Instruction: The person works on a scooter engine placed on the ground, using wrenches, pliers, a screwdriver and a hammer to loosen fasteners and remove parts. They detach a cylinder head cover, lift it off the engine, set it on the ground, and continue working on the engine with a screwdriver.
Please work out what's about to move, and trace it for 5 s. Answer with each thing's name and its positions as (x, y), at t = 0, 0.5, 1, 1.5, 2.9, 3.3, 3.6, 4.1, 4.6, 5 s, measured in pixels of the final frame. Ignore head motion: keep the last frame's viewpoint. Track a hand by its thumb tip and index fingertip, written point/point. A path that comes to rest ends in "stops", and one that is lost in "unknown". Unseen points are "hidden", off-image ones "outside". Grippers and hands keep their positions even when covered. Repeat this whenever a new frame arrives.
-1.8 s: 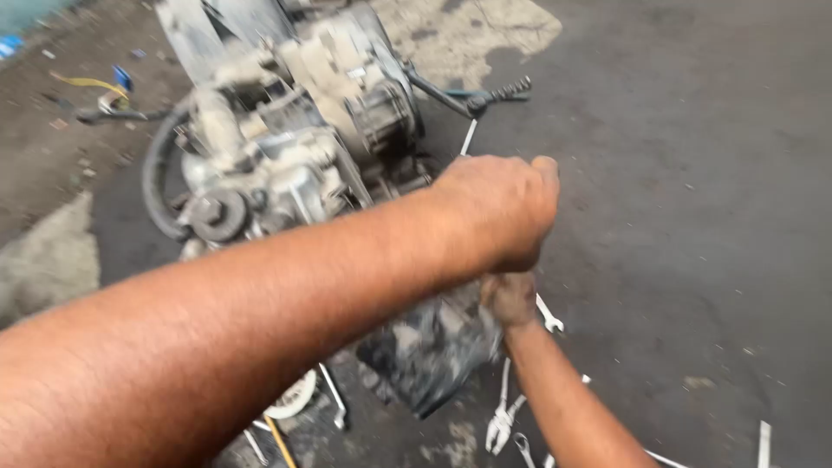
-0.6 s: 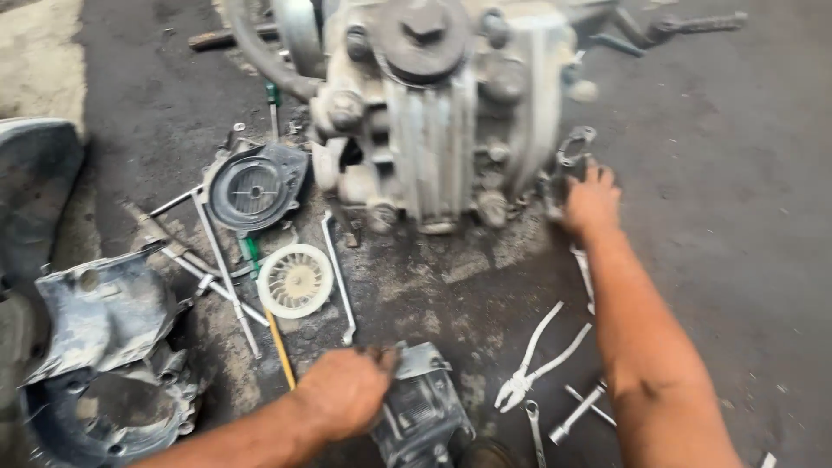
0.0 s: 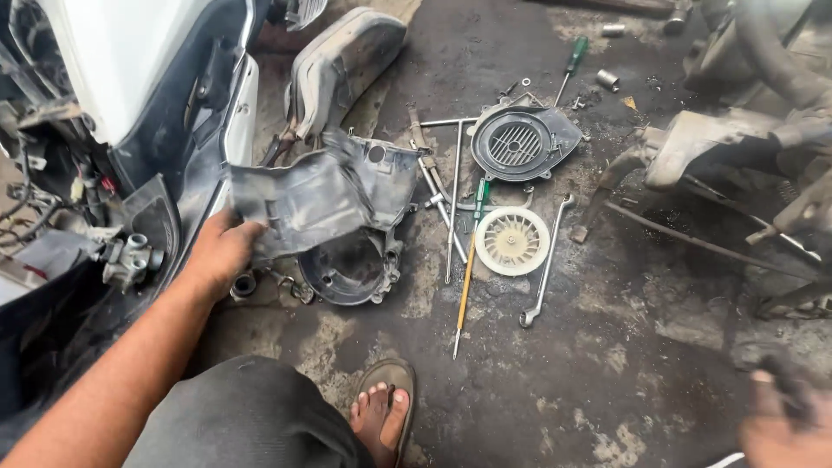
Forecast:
dusty dark plastic engine shroud: (299, 202) (324, 265) (330, 278) (329, 293) (329, 293) (329, 293) (329, 293) (329, 293) hidden hidden
long T-handle socket wrench: (454, 198) (454, 198) (454, 198) (454, 198) (441, 145) (428, 47) (491, 89) outside (615, 340) (515, 410)
left hand: (265, 229)/(268, 216) (277, 293)/(269, 289) (279, 300)/(280, 304) (394, 214)/(407, 179) (456, 169)/(439, 167) (446, 118)/(435, 115) (524, 153)/(517, 137) (477, 82)/(464, 66) (512, 336)/(526, 334) (480, 369)/(511, 352)
right hand: (751, 378)/(762, 361) (486, 322)/(477, 286) (387, 322)/(359, 291) (609, 371)/(603, 322) (576, 367)/(578, 333) (555, 356)/(561, 319) (523, 272)/(541, 234) (644, 445)/(674, 405) (786, 449)/(783, 318) outside

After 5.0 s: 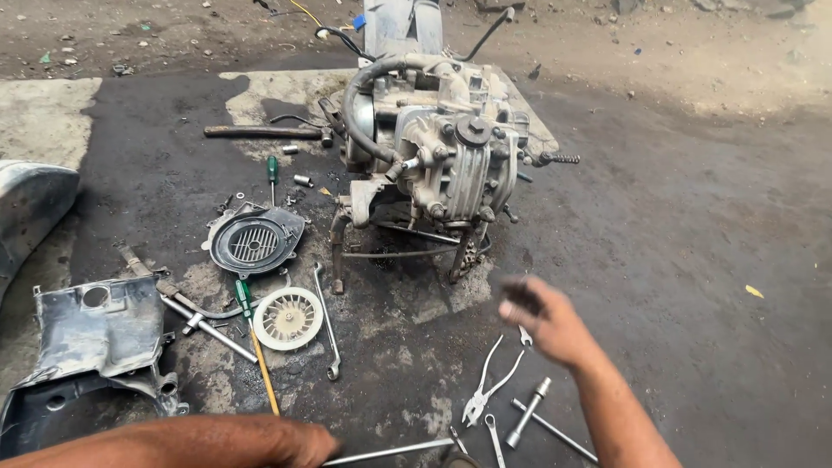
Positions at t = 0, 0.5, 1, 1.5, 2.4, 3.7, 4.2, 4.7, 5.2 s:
long T-handle socket wrench: (377, 454) (331, 418) stops
handful of engine bolts: hidden hidden (549, 219) hidden hidden (404, 287) (410, 320) (386, 343) (371, 316)
left hand: (338, 449)/(355, 419) (418, 236)/(420, 216) (427, 238)/(427, 231) (437, 242)/(435, 239) (439, 123)/(431, 106) (409, 245)/(418, 269) (409, 250)/(435, 306) (388, 302)/(403, 336) (381, 289)/(389, 311)
right hand: (500, 311)/(501, 284) (504, 217)/(515, 217) (561, 207)/(550, 203) (509, 154)/(526, 159) (559, 156)/(542, 157) (467, 231)/(461, 247) (444, 310)/(450, 315) (407, 304)/(407, 281) (426, 159)/(455, 143)

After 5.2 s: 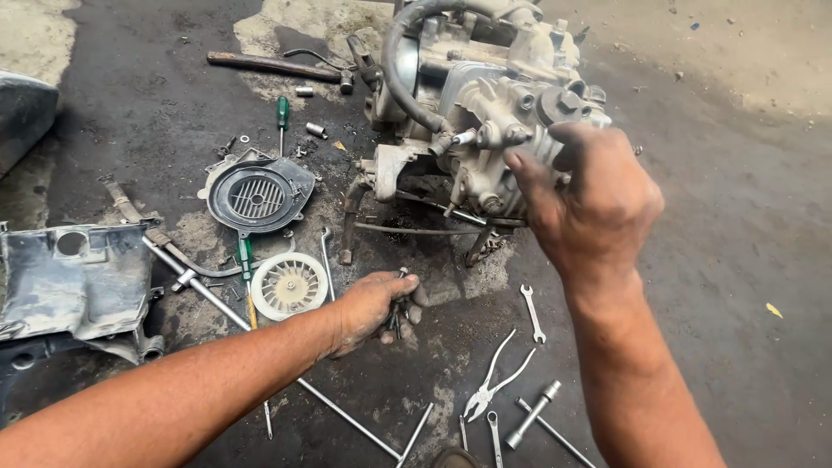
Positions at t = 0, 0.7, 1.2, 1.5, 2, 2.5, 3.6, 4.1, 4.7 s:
handful of engine bolts: (398, 307) (378, 290) (370, 297) (391, 293) (390, 306) (379, 305) (366, 377) stops
left hand: (412, 277)/(418, 303) (389, 265)/(401, 275) (384, 244)/(396, 284) (396, 246)/(407, 285) (401, 251)/(414, 291) (381, 263)/(401, 295) (364, 342)/(384, 363) stops
right hand: (522, 143)/(567, 129) (513, 137)/(526, 123) (509, 144)/(532, 118) (520, 152)/(543, 107) (521, 149)/(541, 125) (515, 172)/(525, 147) (616, 129)/(627, 118) (602, 134)/(631, 120) (596, 140)/(606, 130)

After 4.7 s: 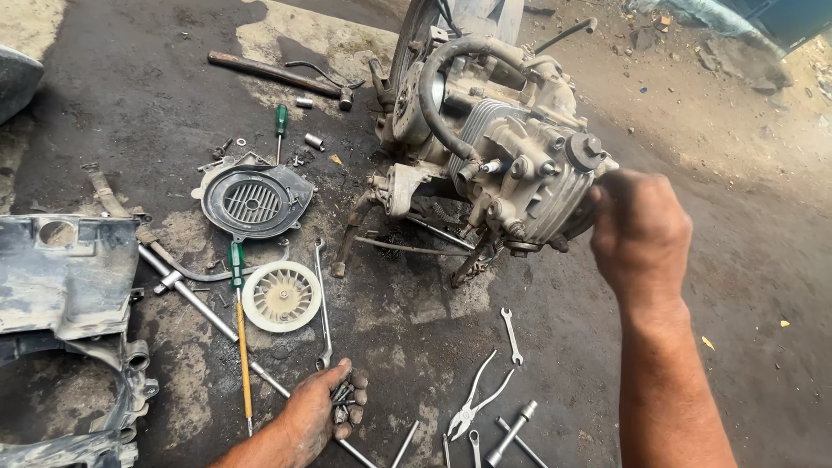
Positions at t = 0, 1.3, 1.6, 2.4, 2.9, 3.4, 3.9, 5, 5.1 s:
handful of engine bolts: (342, 396) (344, 400) (348, 396) (363, 405) (359, 404) (358, 404) (356, 405) (362, 402) (363, 406)
left hand: (345, 362)/(362, 384) (346, 361)/(363, 385) (346, 359)/(370, 383) (365, 364)/(387, 388) (360, 364)/(383, 388) (360, 364)/(380, 388) (357, 364)/(378, 388) (364, 358)/(391, 383) (362, 365)/(386, 388)
right hand: (598, 189)/(608, 182) (601, 201)/(615, 188) (594, 227)/(601, 222) (560, 245)/(583, 247) (568, 254)/(579, 241) (556, 249)/(576, 241) (562, 253)/(561, 245) (393, 417)/(382, 380) (435, 345)/(440, 317)

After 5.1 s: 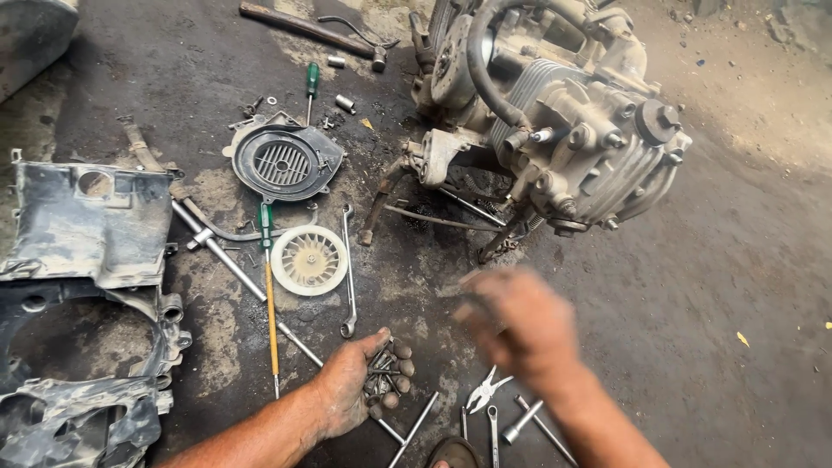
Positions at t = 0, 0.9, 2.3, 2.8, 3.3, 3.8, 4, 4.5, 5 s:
long T-handle socket wrench: (309, 354) (309, 354) (309, 354) (309, 354) (309, 354) (309, 354) (309, 354) (309, 354) (361, 367)
handful of engine bolts: (381, 371) (375, 369) (359, 361) (353, 357) (318, 337) (326, 352) (328, 355) (335, 369) (336, 410)
left hand: (382, 330)/(405, 355) (382, 335)/(401, 360) (367, 328)/(388, 348) (363, 325)/(383, 344) (317, 312)/(339, 326) (328, 329)/(347, 345) (331, 330)/(348, 347) (341, 344)/(355, 366) (356, 381)/(357, 411)
right hand: (465, 318)/(474, 289) (559, 205)/(580, 196) (560, 206)/(580, 207) (585, 222)/(594, 222) (395, 330)/(385, 304) (377, 379)/(377, 364) (405, 434)/(395, 418) (373, 394)/(379, 374) (401, 396)/(393, 386)

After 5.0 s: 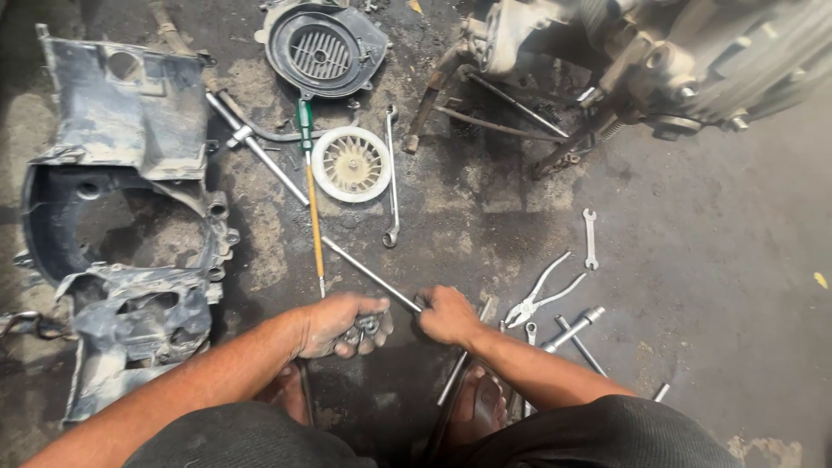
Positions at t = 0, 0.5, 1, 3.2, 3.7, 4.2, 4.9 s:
long T-handle socket wrench: (390, 287) (707, 328) (665, 349) hidden (527, 352) (510, 351) (500, 351)
handful of engine bolts: (363, 328) (379, 310) hidden (280, 233) hidden hidden hidden
left hand: (384, 300)/(384, 330) (399, 276)/(396, 305) (327, 198)/(311, 194) (429, 202)/(425, 173) (669, 142)/(710, 113) (604, 189)/(611, 167) (409, 225)/(392, 190)
right hand: (429, 320)/(421, 309) (647, 325)/(635, 309) (658, 381)/(668, 352) unknown

